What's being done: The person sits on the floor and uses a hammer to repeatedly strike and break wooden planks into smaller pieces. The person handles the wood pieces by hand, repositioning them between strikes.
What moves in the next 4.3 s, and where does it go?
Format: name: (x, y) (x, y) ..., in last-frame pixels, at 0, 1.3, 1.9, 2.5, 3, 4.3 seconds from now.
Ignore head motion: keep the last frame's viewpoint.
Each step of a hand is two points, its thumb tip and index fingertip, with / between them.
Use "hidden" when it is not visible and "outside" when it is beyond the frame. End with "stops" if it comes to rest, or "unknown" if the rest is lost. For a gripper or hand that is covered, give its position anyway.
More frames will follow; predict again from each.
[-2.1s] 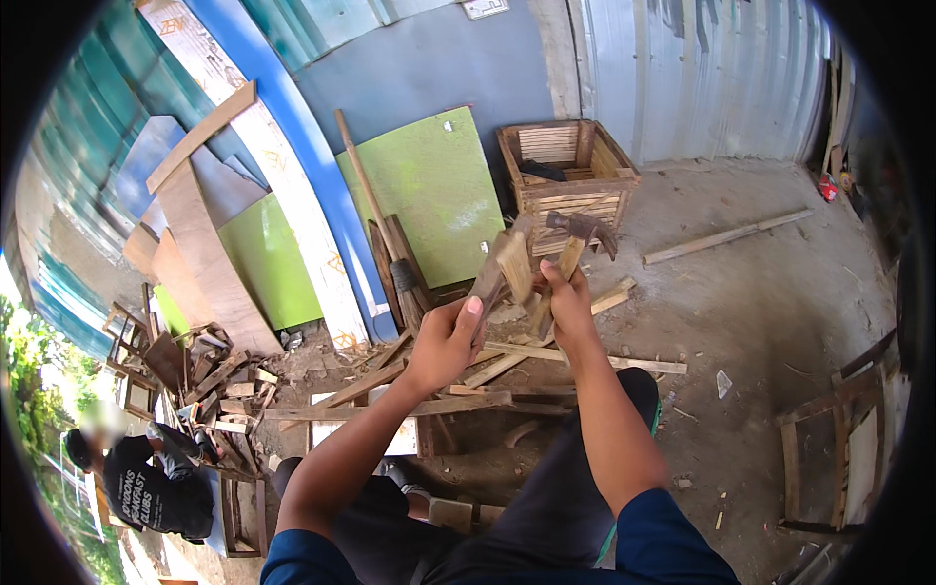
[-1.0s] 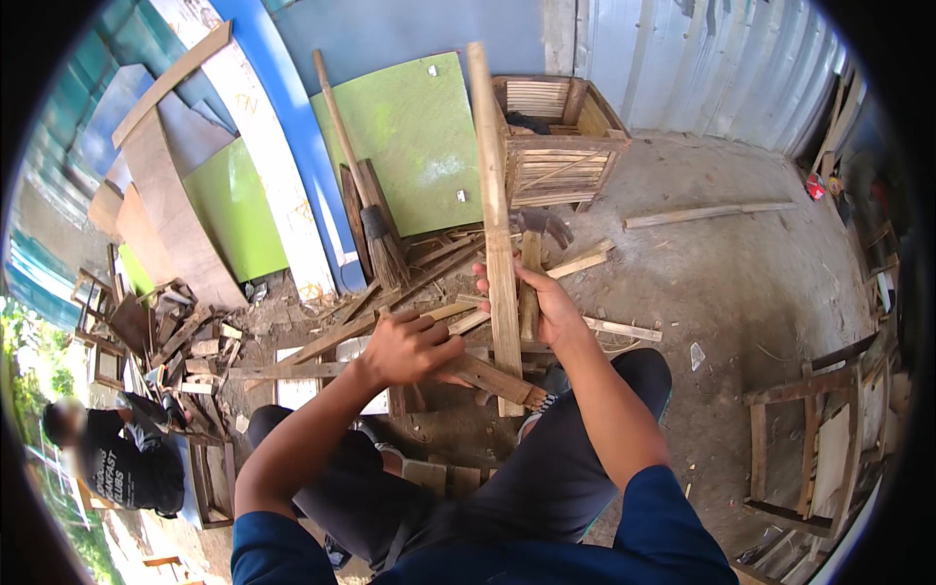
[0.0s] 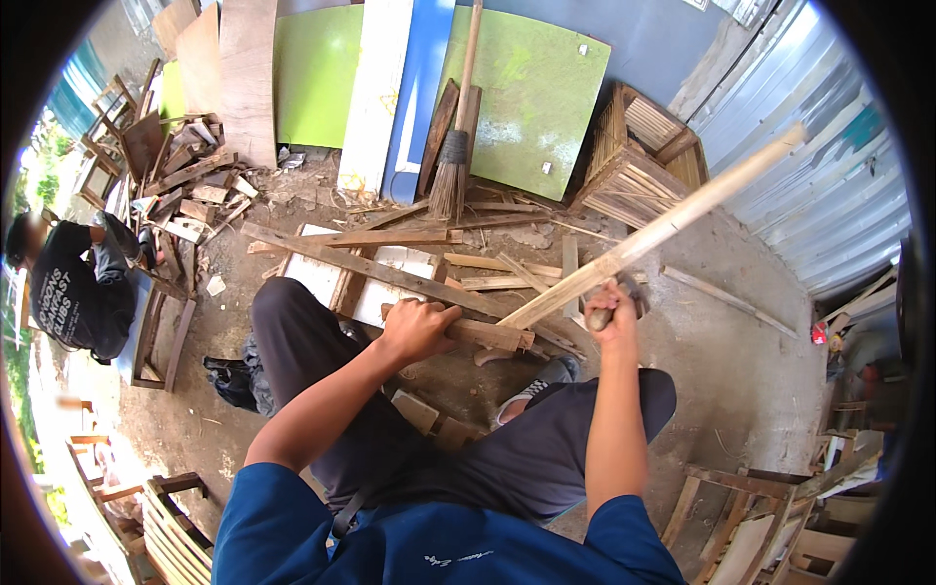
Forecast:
claw hammer with wooden handle: (611, 301) (516, 359) (516, 359) (516, 359) hidden hidden
long pale wooden plank: (651, 234) (569, 259) (512, 284) (558, 224) (601, 299) (598, 305)
short brown wooden slat: (458, 329) (457, 321) (459, 323) (443, 246) (499, 295) (519, 313)
left hand: (450, 339)/(447, 317) (460, 344)/(441, 312) (458, 355)/(454, 319) (444, 221)/(465, 261) (524, 279)/(510, 304) (545, 303)/(531, 321)
right hand: (609, 280)/(611, 285) (631, 287)/(652, 241) (529, 327)/(533, 253) (619, 265)/(617, 236) (631, 324)/(634, 299) (588, 306)/(593, 288)

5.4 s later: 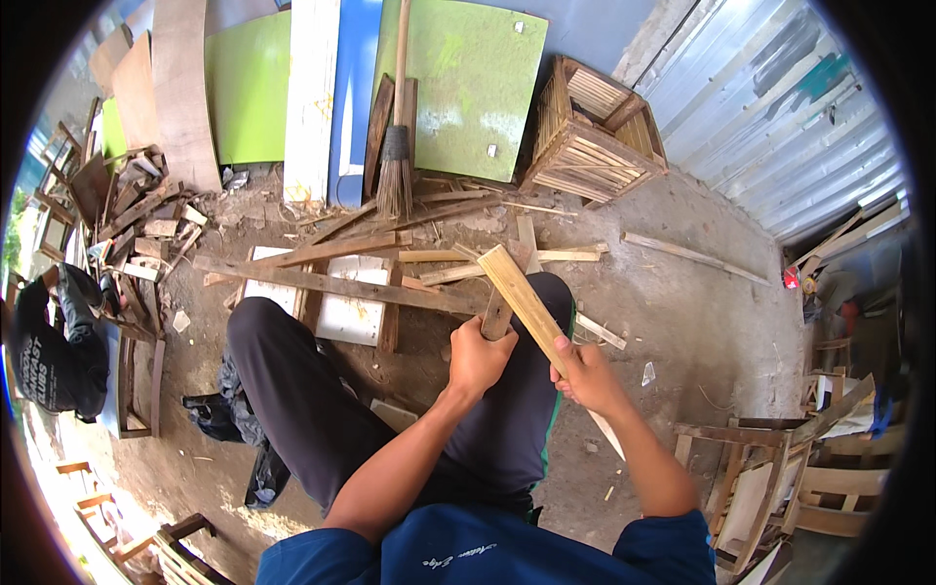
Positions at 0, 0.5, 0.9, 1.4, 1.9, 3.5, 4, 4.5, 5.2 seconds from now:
claw hammer with wooden handle: hidden hidden hidden hidden hidden (506, 323) (549, 295) (508, 343) (468, 372)
long pale wooden plank: (553, 339) (560, 372) (571, 352) (536, 234) (537, 245) (328, 234) (304, 231) (305, 245) (310, 245)
short brown wooden slat: (496, 317) (506, 343) (514, 333) (473, 270) (506, 269) (354, 319) (348, 332) (370, 333) (375, 339)
left hand: (508, 329)/(500, 334) (521, 351)/(516, 355) (539, 346)/(530, 354) (471, 282)/(495, 297) (506, 289)/(501, 295) (370, 333)/(358, 305) (360, 344)/(350, 319) (386, 325)/(374, 324) (389, 325)/(379, 331)
right hand: (558, 334)/(559, 384) (560, 366)/(566, 410) (574, 354)/(582, 386) (544, 250)/(559, 249) (521, 266)/(527, 244) (507, 318)/(498, 331) (550, 299)/(541, 302) (515, 343)/(502, 346) (492, 365)/(468, 369)

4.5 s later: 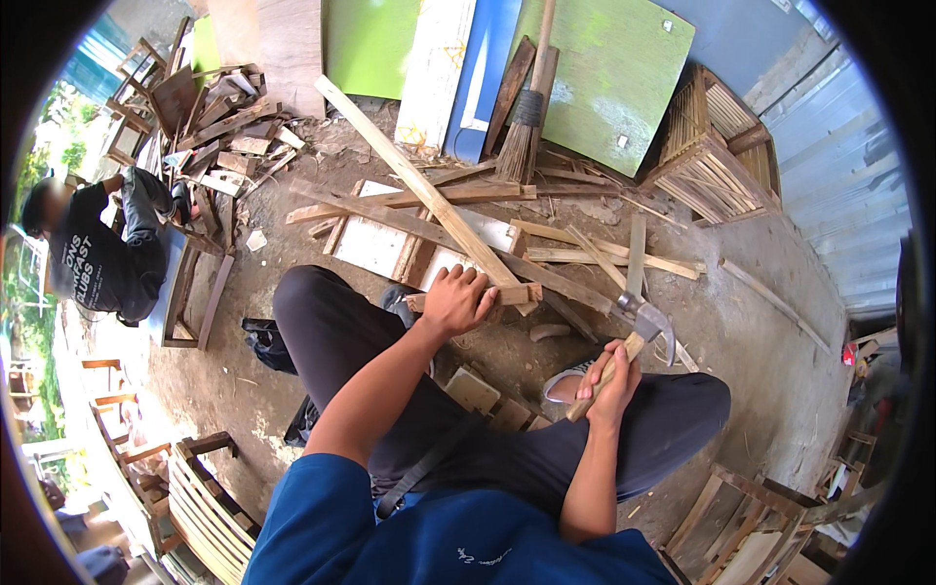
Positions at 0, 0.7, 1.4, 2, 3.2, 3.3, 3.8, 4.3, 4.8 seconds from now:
claw hammer with wooden handle: (629, 348) (586, 369) (543, 364) (549, 381) (550, 366) stops
right hand: (625, 347)/(610, 346) (600, 364)/(571, 360) (534, 371)/(534, 364) (520, 383)/(530, 372) (529, 371)/(529, 368) stops

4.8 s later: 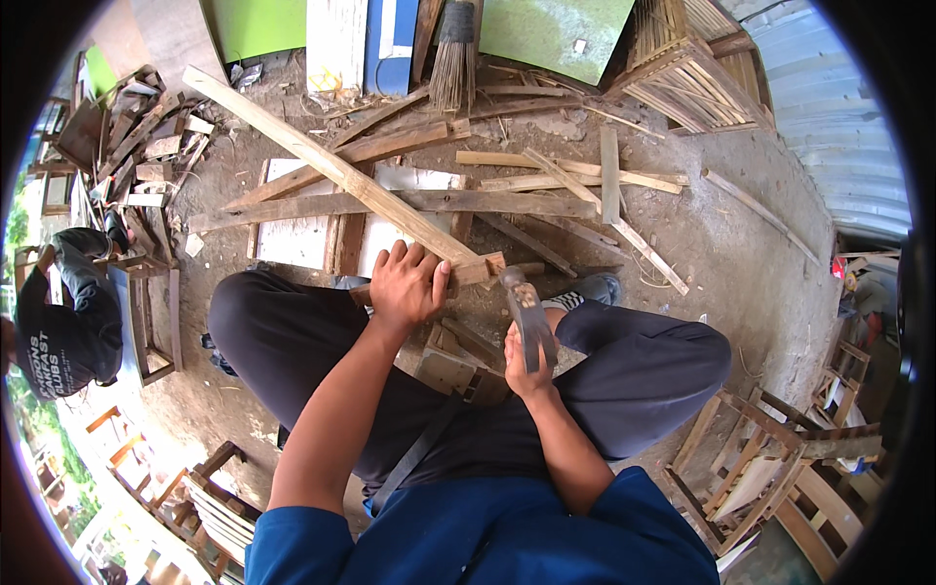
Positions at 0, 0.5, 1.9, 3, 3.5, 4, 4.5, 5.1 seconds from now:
claw hammer with wooden handle: (528, 322) (543, 375) (565, 376) (560, 367) (544, 347) (563, 307) (543, 306) (542, 289)
long pale wooden plank: (335, 168) (338, 168) (352, 167) (360, 155) (387, 151) (397, 140) (399, 140) (394, 119)
left hand: (447, 262)/(433, 269) (446, 263)/(434, 268) (444, 255)/(432, 261) (447, 252)/(434, 264) (446, 251)/(435, 264) (452, 249)/(432, 261) (469, 274)/(441, 244) (481, 303)/(446, 250)
right hand: (507, 339)/(506, 331) (509, 377)/(515, 364) (531, 367)/(523, 344) (524, 364)/(518, 337) (516, 342)/(521, 320) (548, 307)/(538, 314) (533, 313)/(522, 321) (529, 297)/(517, 298)

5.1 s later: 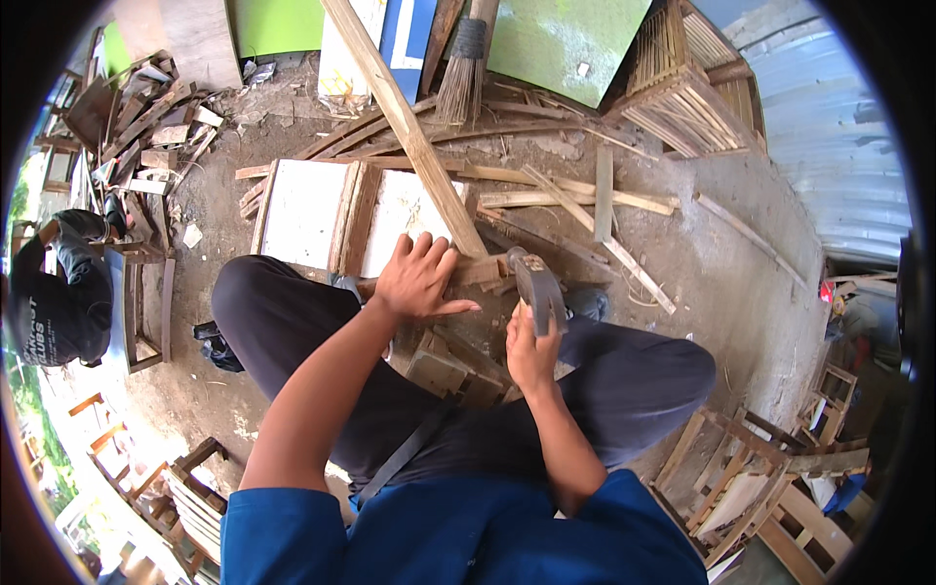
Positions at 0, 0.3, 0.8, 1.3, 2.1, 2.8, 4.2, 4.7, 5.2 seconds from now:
claw hammer with wooden handle: (535, 297) (588, 356) (588, 333) (565, 295) (589, 253) (586, 270) (640, 178) (638, 190) (581, 215)
long pale wooden plank: (405, 126) (418, 142) (425, 142) (430, 139) (429, 131) (468, 150) (481, 162) (475, 157) (434, 181)
short brown wooden slat: (437, 276) (436, 276) (437, 273) (437, 270) (438, 277) (454, 265) stops
left hand: (476, 308)/(444, 255) (473, 291)/(443, 250) (472, 285)/(445, 249) (474, 282)/(444, 248) (469, 289)/(448, 266) (467, 225)/(449, 234) (455, 224)/(449, 238) stops
right hand: (523, 304)/(510, 305) (591, 379)/(544, 355) (584, 353)/(545, 337) (550, 298)/(535, 305) (567, 256)/(567, 259) (568, 264)/(567, 277) (621, 200)/(592, 197) (604, 205)/(589, 212) (577, 212)/(573, 243)

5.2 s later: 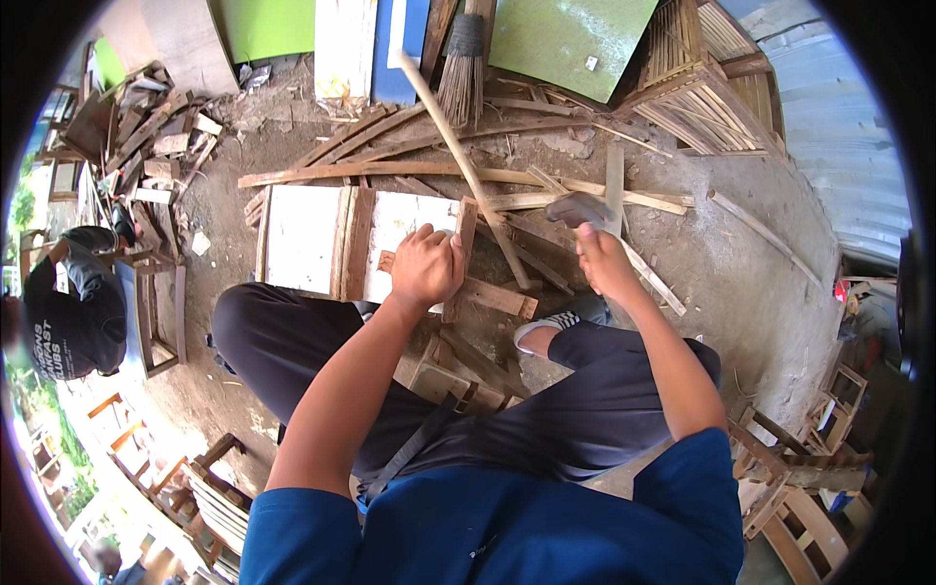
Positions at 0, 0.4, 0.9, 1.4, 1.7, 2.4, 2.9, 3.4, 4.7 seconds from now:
claw hammer with wooden handle: (586, 227) (632, 309) (634, 315) (634, 309) (637, 305) (544, 319) (536, 318) (536, 292) (568, 329)
short brown wooden slat: (456, 284) (457, 281) (458, 279) (428, 257) (409, 257) (435, 269) (432, 286) (431, 286) (434, 293)
left hand: (457, 240)/(447, 259) (479, 300)/(469, 272) (474, 270)/(453, 275) (442, 270)/(438, 246) (431, 267)/(434, 238) (473, 273)/(458, 251) (462, 285)/(450, 264) (468, 283)/(450, 264) (470, 290)/(452, 269)
right hand: (582, 224)/(578, 254) (653, 291)/(617, 314) (660, 295)/(620, 312) (660, 287)/(620, 306) (662, 283)/(624, 301) (529, 318)/(524, 318) (538, 311)/(522, 321) (522, 285)/(517, 297) (537, 334)/(529, 324)

